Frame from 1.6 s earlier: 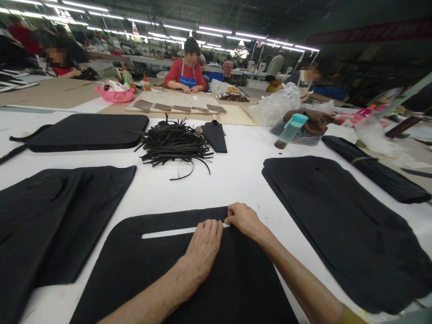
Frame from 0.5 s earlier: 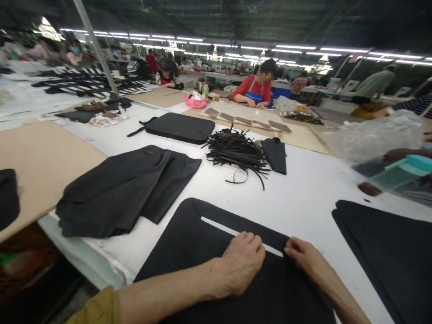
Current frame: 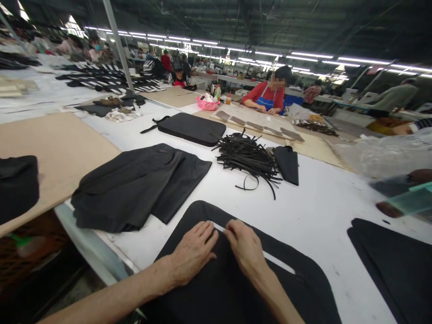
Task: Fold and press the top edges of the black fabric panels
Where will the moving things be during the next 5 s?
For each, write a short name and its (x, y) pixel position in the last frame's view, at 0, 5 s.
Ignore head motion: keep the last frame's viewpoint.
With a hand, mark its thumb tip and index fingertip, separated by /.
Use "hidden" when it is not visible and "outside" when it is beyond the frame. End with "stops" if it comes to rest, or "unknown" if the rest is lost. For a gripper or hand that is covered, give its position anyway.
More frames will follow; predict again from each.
black fabric panel with slot: (240, 279) outside
black folded fabric panel: (125, 189) (149, 226)
left hand: (216, 256)/(220, 234) (192, 161)/(192, 167)
right hand: (230, 230)/(230, 236) (233, 217)/(227, 202)

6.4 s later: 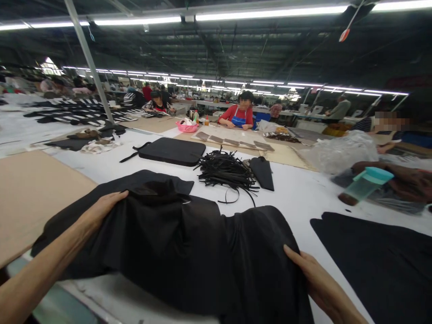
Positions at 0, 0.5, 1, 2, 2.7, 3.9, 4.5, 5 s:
black rounded fabric panel: (263, 265) (265, 284) (259, 289) (213, 272) (223, 295) (228, 289) (234, 294) (229, 300)
black folded fabric panel: (159, 243) (135, 236) (99, 226) stops
right hand: (280, 246)/(277, 258) (288, 254)/(278, 256) (278, 257)/(268, 260) (193, 320)/(198, 277) (244, 259)/(237, 265) (257, 235)/(260, 249) (314, 258)/(313, 272) (304, 258)/(305, 265)

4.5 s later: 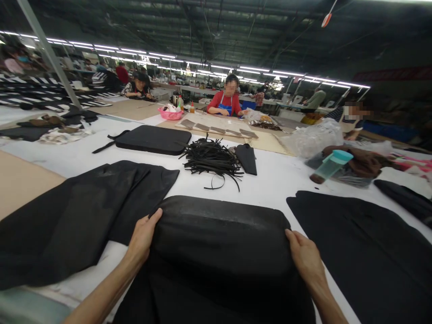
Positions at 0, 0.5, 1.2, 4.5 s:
black rounded fabric panel: (219, 270) (215, 275) (215, 274) (218, 313)
left hand: (163, 210)/(166, 212) (168, 214)/(165, 202) (161, 224)/(172, 217) outside/(207, 323)
right hand: (289, 231)/(287, 242) (281, 232)/(281, 237) (292, 240)/(287, 232) unknown

